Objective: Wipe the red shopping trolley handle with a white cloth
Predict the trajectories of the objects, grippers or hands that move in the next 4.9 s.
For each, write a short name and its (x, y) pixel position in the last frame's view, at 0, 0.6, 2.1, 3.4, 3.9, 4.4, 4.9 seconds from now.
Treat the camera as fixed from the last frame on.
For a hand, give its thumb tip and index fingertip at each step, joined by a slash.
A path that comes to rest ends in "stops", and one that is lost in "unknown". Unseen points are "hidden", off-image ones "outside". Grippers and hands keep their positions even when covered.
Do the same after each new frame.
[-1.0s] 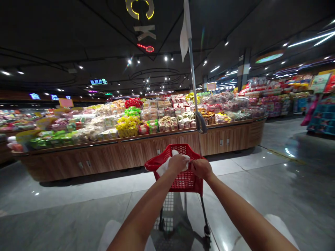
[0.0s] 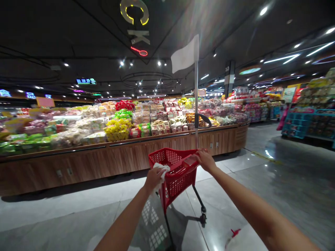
red shopping trolley with flag: (174, 176) (174, 178) (169, 187) (174, 185) stops
white cloth: (162, 172) (176, 175) (150, 194) (181, 185) (178, 186) (145, 195) (172, 191)
left hand: (164, 169)/(168, 169) (180, 172)/(182, 174) (156, 188)/(156, 187) (187, 184)/(187, 180) (186, 184)/(186, 181) (154, 193)/(155, 188) (175, 190)/(176, 183)
right hand: (197, 155)/(195, 154) (194, 170)/(199, 175) (184, 174)/(187, 178) (194, 173)/(196, 178) (190, 175)/(192, 180) (186, 179)/(191, 180) (190, 180)/(192, 180)

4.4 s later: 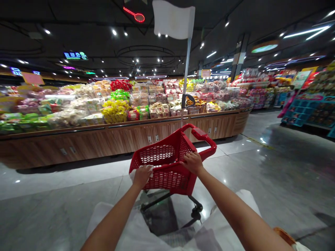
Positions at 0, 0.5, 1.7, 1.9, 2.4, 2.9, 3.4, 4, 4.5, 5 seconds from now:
red shopping trolley with flag: (166, 167) (167, 165) (174, 158) (176, 157) (180, 156) (179, 157) (180, 159) (172, 158) (168, 160) (163, 162)
white cloth: (142, 173) (168, 170) (150, 176) (159, 179) (156, 175) (160, 176) (170, 182) (173, 180) (160, 164) (172, 173)
left hand: (151, 171)/(152, 167) (170, 169)/(172, 164) (157, 175)/(158, 170) (162, 182)/(165, 172) (157, 179)/(161, 173) (164, 182)/(169, 175) (166, 186)/(177, 180) (171, 182)/(177, 180) (159, 166)/(166, 162) (179, 170)/(178, 173)
right hand: (181, 160)/(186, 161) (185, 161)/(187, 161) (168, 173)/(164, 167) (169, 178)/(166, 171) (177, 175)/(177, 172) (167, 186)/(171, 183) (189, 190)/(193, 187) (179, 179)/(176, 180) (179, 176)/(179, 181) (185, 180)/(182, 177)

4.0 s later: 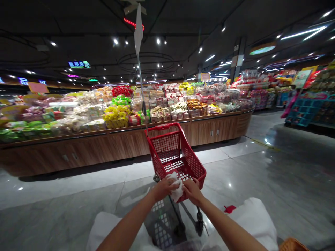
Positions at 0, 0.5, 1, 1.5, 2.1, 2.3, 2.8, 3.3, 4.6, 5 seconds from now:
red shopping trolley with flag: (175, 163) (171, 166) (166, 168) (163, 170) (164, 168) (164, 167) (163, 167) (166, 168) (170, 171) (178, 167)
white cloth: (176, 187) (162, 170) (175, 179) (159, 176) (176, 182) (175, 180) (174, 180) (142, 168) (126, 162) (140, 164)
left hand: (174, 189)/(181, 187) (161, 172)/(168, 167) (182, 177)/(181, 179) (169, 178)/(173, 164) (185, 186)/(187, 177) (180, 182)/(178, 175) (188, 177)/(184, 176) (158, 167)/(154, 165) (136, 158)/(136, 159) (155, 161)/(154, 164)
right hand: (183, 186)/(179, 187) (182, 183)/(183, 188) (188, 187)/(186, 183) (191, 184)/(190, 182) (188, 183)/(187, 182) (188, 183)/(187, 181) (187, 184)/(187, 183) (194, 179)/(192, 175) (179, 172)/(174, 167) (159, 160)/(156, 159)

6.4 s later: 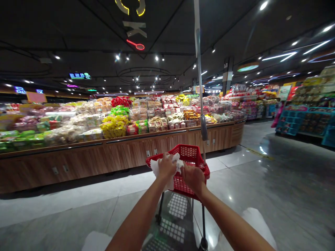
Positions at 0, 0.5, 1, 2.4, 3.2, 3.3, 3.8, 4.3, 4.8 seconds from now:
red shopping trolley with flag: (182, 174) (182, 173) (182, 173) (179, 172) (174, 170) (176, 170) (176, 175) (171, 176) (174, 176)
white cloth: (166, 170) (155, 165) (165, 175) (166, 176) (158, 179) (163, 181) (167, 188) (182, 186) (156, 195)
left hand: (174, 161)/(174, 157) (156, 158)/(161, 150) (178, 164)/(181, 160) (175, 165)/(176, 163) (159, 164)/(159, 168) (165, 167)/(165, 171) (168, 171)/(169, 176) (187, 175)/(187, 169) (162, 184)/(164, 179)
right hand: (184, 167)/(185, 166) (183, 168)/(183, 161) (183, 168)/(183, 163) (185, 164)/(183, 159) (182, 159)/(179, 160) (174, 166)/(173, 168) (196, 171)/(197, 179) (190, 173)/(188, 170) (196, 167)/(194, 167)

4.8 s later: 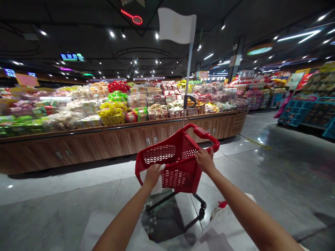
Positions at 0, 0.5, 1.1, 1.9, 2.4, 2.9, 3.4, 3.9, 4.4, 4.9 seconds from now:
red shopping trolley with flag: (172, 164) (176, 162) (181, 159) (185, 160) (180, 156) (169, 160) (161, 161) (161, 163) (158, 161) (157, 162)
white cloth: (154, 180) (150, 192) (158, 198) (158, 181) (168, 185) (165, 190) (159, 195) (181, 188) (167, 196) (166, 193)
left hand: (160, 170)/(162, 166) (152, 184)/(157, 177) (163, 191)/(166, 189) (160, 177)/(165, 177) (175, 181)/(173, 177) (171, 184)/(169, 182) (166, 188)/(163, 185) (180, 173)/(179, 169) (167, 192)/(167, 184) (170, 190)/(168, 186)
right hand: (195, 155)/(192, 156) (188, 170)/(179, 163) (163, 194)/(161, 185) (185, 185)/(185, 189) (190, 179)/(189, 181) (171, 153)/(173, 158) unknown

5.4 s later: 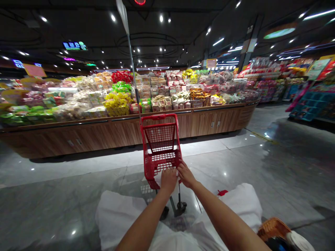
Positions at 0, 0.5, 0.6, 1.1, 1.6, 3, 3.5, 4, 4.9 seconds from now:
red shopping trolley with flag: (162, 151) (166, 151) (166, 150) (167, 151) (168, 153) (158, 160) (158, 159) (162, 157) (177, 152)
white cloth: (163, 178) (159, 181) (160, 177) (157, 181) (173, 179) (148, 167) (167, 169) (134, 152) (149, 160)
left hand: (177, 176)/(175, 173) (166, 178)/(167, 173) (176, 177)/(175, 172) (156, 179)/(161, 175) (176, 178)/(178, 175) (153, 166)/(154, 162) (173, 168)/(175, 163) (132, 157)/(141, 155) (154, 155)/(158, 150)
right hand: (177, 171)/(174, 172) (181, 169)/(177, 170) (181, 170)/(177, 171) (182, 168)/(180, 173) (192, 161)/(189, 164) (178, 168)/(177, 169) (177, 165)/(176, 166) (185, 158)/(185, 159) (162, 148)/(162, 150)

